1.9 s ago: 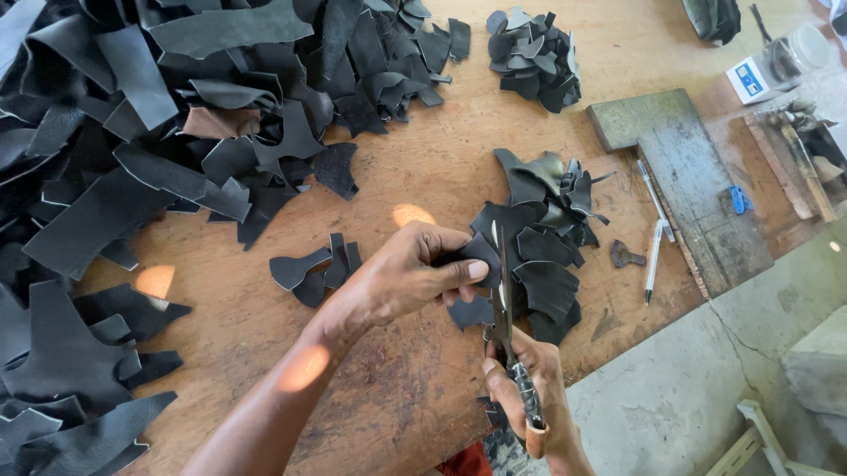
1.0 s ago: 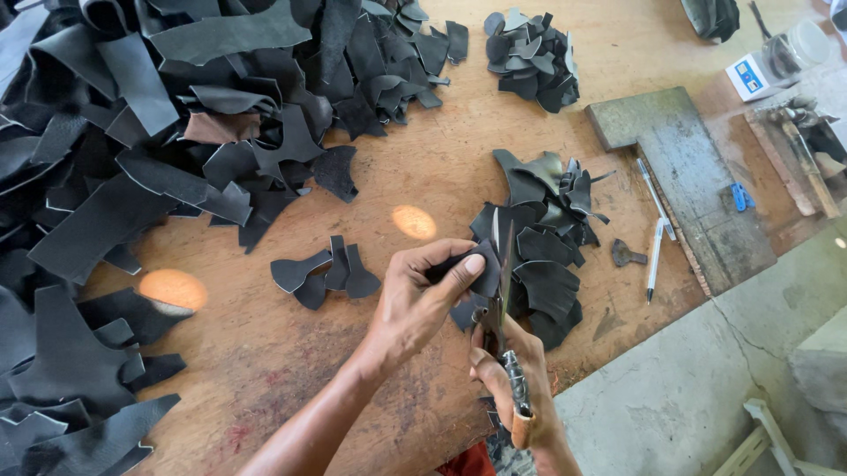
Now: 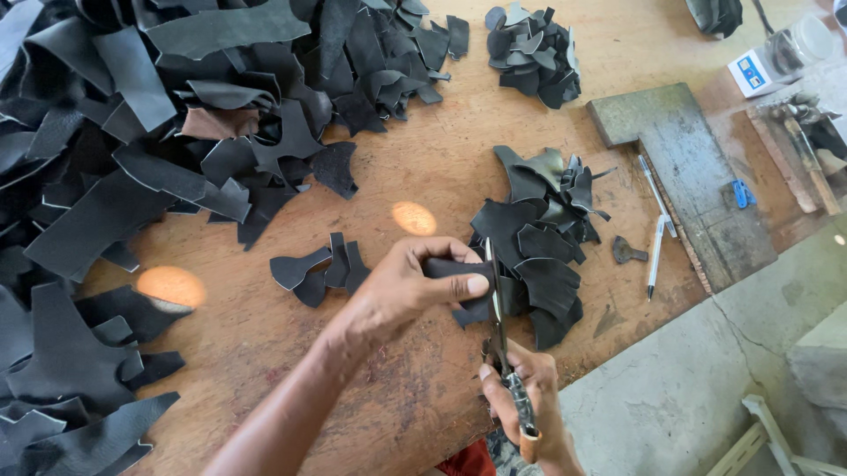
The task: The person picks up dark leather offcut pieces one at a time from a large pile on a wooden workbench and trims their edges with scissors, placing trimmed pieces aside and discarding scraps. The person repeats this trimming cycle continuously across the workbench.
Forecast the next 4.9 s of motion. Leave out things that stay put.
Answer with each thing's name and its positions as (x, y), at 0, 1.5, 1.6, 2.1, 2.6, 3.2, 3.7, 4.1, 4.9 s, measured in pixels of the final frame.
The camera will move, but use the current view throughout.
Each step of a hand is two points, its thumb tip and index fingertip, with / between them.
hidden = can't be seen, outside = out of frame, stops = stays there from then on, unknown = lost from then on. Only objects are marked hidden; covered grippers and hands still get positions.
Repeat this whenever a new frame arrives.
large metal scissors: (499, 337) (511, 320) (509, 319) (512, 320) (512, 320) (511, 330) (508, 328) (514, 326) (514, 332)
small paddle-shaped black leather piece: (466, 275) (498, 246) (497, 246) (499, 241) (502, 241) (488, 263) (494, 275) (503, 275) (510, 276)
left hand: (481, 285)/(483, 278) (496, 265)/(495, 279) (496, 262)/(496, 278) (497, 257)/(499, 272) (495, 261)/(502, 268) (487, 271)/(479, 282) (489, 268)/(489, 262) (499, 267)/(495, 264) (497, 272)/(499, 275)
right hand: (483, 363)/(484, 376) (478, 350)/(480, 329) (480, 351)/(484, 333) (489, 354)/(488, 347) (493, 355)/(494, 355) (495, 363)/(498, 365) (486, 361)/(484, 355) (493, 360)/(491, 348) (491, 359)/(485, 352)

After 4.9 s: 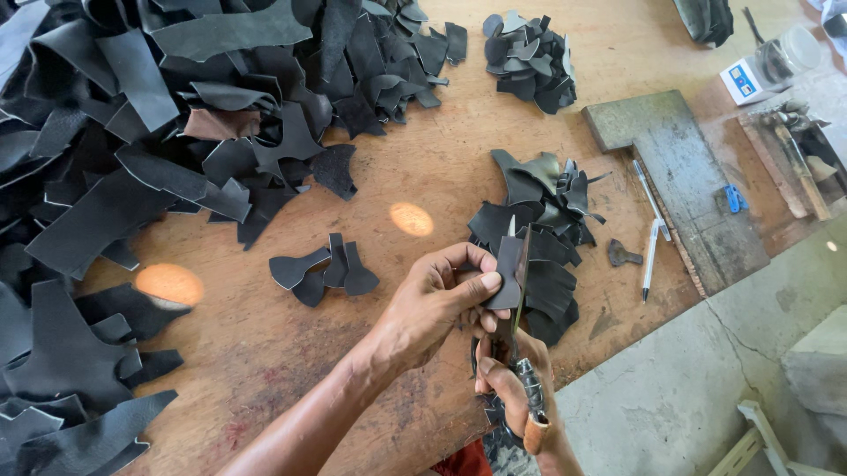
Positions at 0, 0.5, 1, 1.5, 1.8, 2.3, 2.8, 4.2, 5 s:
large metal scissors: (511, 333) (510, 342) (489, 396) (523, 376) (541, 355) (543, 344) (539, 337) (511, 336) (589, 393)
small paddle-shaped black leather piece: (507, 278) (505, 285) (483, 341) (382, 157) (382, 157) (382, 157) (382, 157) (315, 228) (318, 261)
angular black leather scrap: (464, 308) (464, 308) (464, 308) (464, 308) (470, 322) (440, 235) (332, 171) stops
left hand: (494, 273)/(496, 276) (495, 280)/(495, 283) (483, 324)/(475, 334) (414, 237)/(409, 221) (466, 331)/(459, 313) (434, 247)/(438, 242) (413, 236)/(404, 195) (370, 286)/(341, 243) (532, 412)/(534, 397)
right hand: (488, 360)/(482, 353) (485, 362)/(481, 362) (467, 417)/(461, 422) (498, 400)/(498, 403) (515, 379)/(515, 387) (514, 372)/(515, 379) (510, 365)/(509, 373) (484, 366)/(488, 375) (550, 417)/(548, 417)

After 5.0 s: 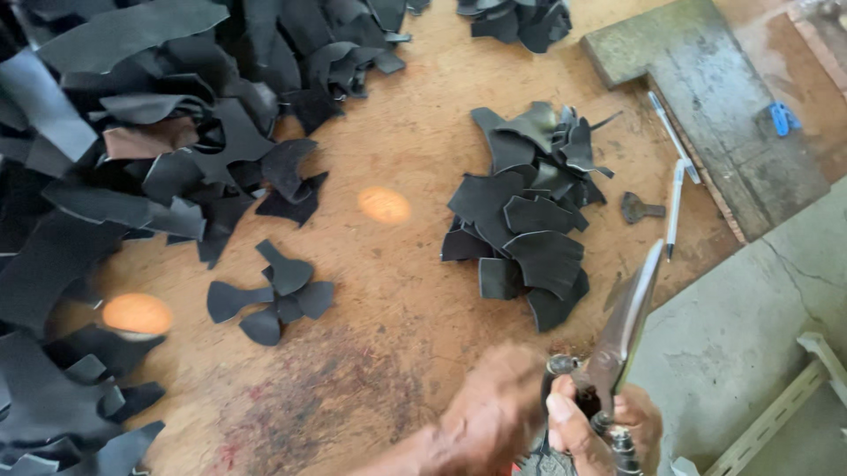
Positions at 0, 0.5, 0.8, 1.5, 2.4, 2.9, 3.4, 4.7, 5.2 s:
large metal scissors: (605, 370) (599, 354) (542, 350) (494, 321) (475, 315) (477, 309) (481, 311) (500, 321) (510, 305)
fan-shaped black leather piece: (547, 259) (550, 253) (463, 233) (425, 226) (406, 238) (416, 246) (419, 254) (438, 252) (465, 230)
left hand: (547, 391)/(549, 374) (520, 247)/(516, 239) (419, 223)/(419, 219) (428, 252)/(427, 227) (429, 257)/(429, 225) (440, 265)/(442, 229) (443, 270)/(446, 237) (459, 296)/(467, 247) (467, 246)/(475, 222)
right hand: (562, 400)/(561, 400) (559, 384)/(562, 388) (517, 388)/(520, 395) (480, 359)/(489, 364) (462, 351)/(476, 353) (463, 346)/(463, 325) (464, 356)/(462, 299) (474, 353)/(474, 336) (484, 344)/(486, 319)

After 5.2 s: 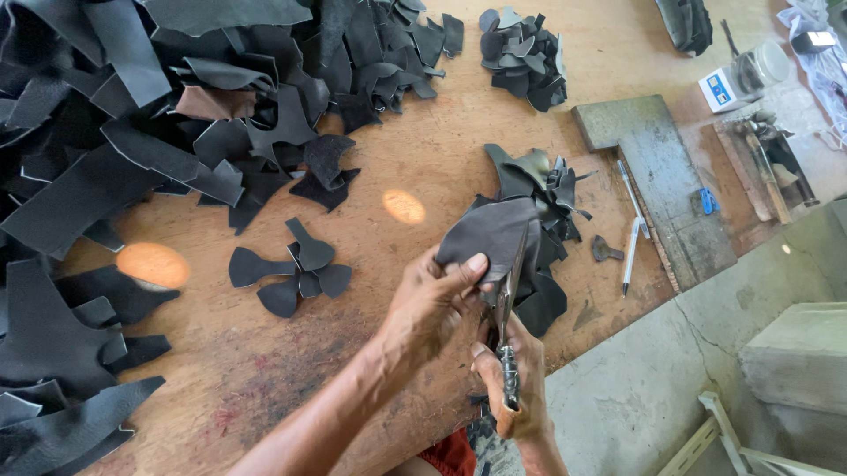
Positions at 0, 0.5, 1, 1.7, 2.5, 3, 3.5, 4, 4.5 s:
large metal scissors: (503, 315) (507, 310) (507, 320) (506, 322) (502, 323) (513, 321) stops
fan-shaped black leather piece: (490, 238) (504, 237) (505, 244) (502, 243) (501, 247) (514, 268) stops
left hand: (479, 256)/(483, 239) (491, 245)/(496, 220) (491, 250)/(494, 228) (487, 248)/(488, 231) (477, 238)/(481, 236) (499, 259)/(498, 255) (503, 249)/(504, 251) (503, 251)/(500, 255) (497, 258)/(506, 259)
right hand: (478, 347)/(479, 326) (485, 354)/(476, 330) (487, 360)/(484, 356) (490, 357)/(492, 362) (486, 357)/(486, 365) (496, 354)/(492, 341) (501, 354)/(502, 349) (500, 356)/(499, 350) (495, 356)/(486, 333)

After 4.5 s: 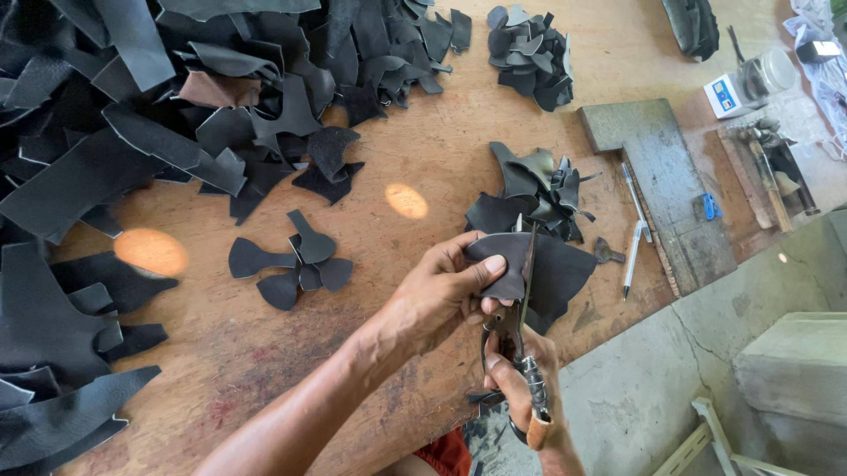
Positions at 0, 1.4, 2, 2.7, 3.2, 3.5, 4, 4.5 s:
large metal scissors: (517, 325) (508, 318) (513, 320) (514, 314) (514, 318) (512, 320) (506, 323) (499, 330)
fan-shaped black leather piece: (513, 264) (511, 270) (507, 272) (510, 275) (504, 277) (500, 279) (489, 281) (475, 287)
left hand: (500, 257)/(508, 258) (494, 251)/(503, 252) (498, 249)/(509, 250) (510, 250)/(515, 248) (505, 253)/(514, 246) (499, 251)/(510, 253) (491, 257)/(499, 251) (482, 266)/(490, 262)
right hand: (494, 356)/(485, 332) (487, 346)/(485, 345) (495, 348)/(500, 354) (489, 335)/(490, 340) (493, 343)/(497, 347) (492, 345)/(495, 349) (488, 346)/(491, 352) (485, 357)/(488, 365)

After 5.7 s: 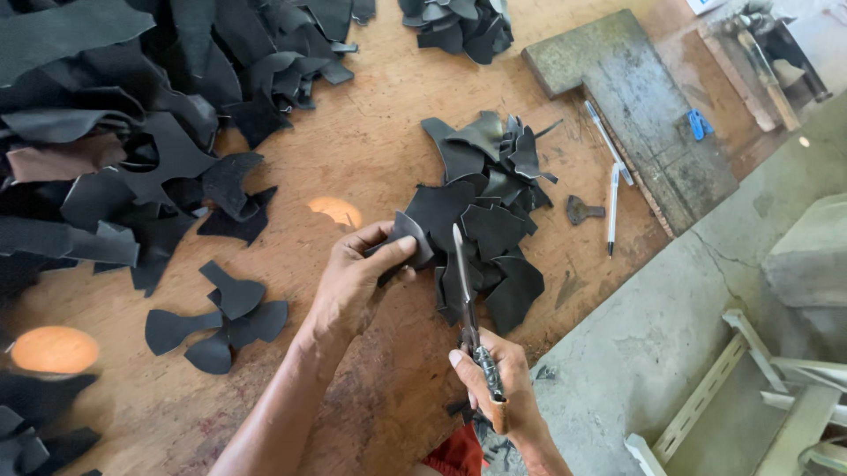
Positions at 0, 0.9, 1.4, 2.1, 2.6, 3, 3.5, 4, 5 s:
large metal scissors: (471, 325) (482, 326) (561, 280) (570, 267) (522, 296) (517, 307) (487, 299) (487, 292) (493, 293)
fan-shaped black leather piece: (408, 243) (406, 235) (461, 308) (473, 291) (442, 229) (441, 224) (449, 225) (449, 225) (456, 222)
left hand: (408, 241)/(414, 233) (428, 250)/(429, 233) (474, 335)/(474, 315) (473, 292)/(476, 286) (408, 220)/(439, 226) (416, 223)/(437, 227) (464, 241)/(458, 216) (466, 238)/(459, 217) (468, 230)/(468, 211)
right hand: (455, 354)/(464, 368) (459, 357)/(466, 369) (499, 326)/(522, 321) (511, 315)/(529, 302) (490, 322)/(498, 327) (494, 339)/(493, 341) (467, 334)/(471, 323) (465, 328)/(471, 321) (476, 330)/(478, 335)

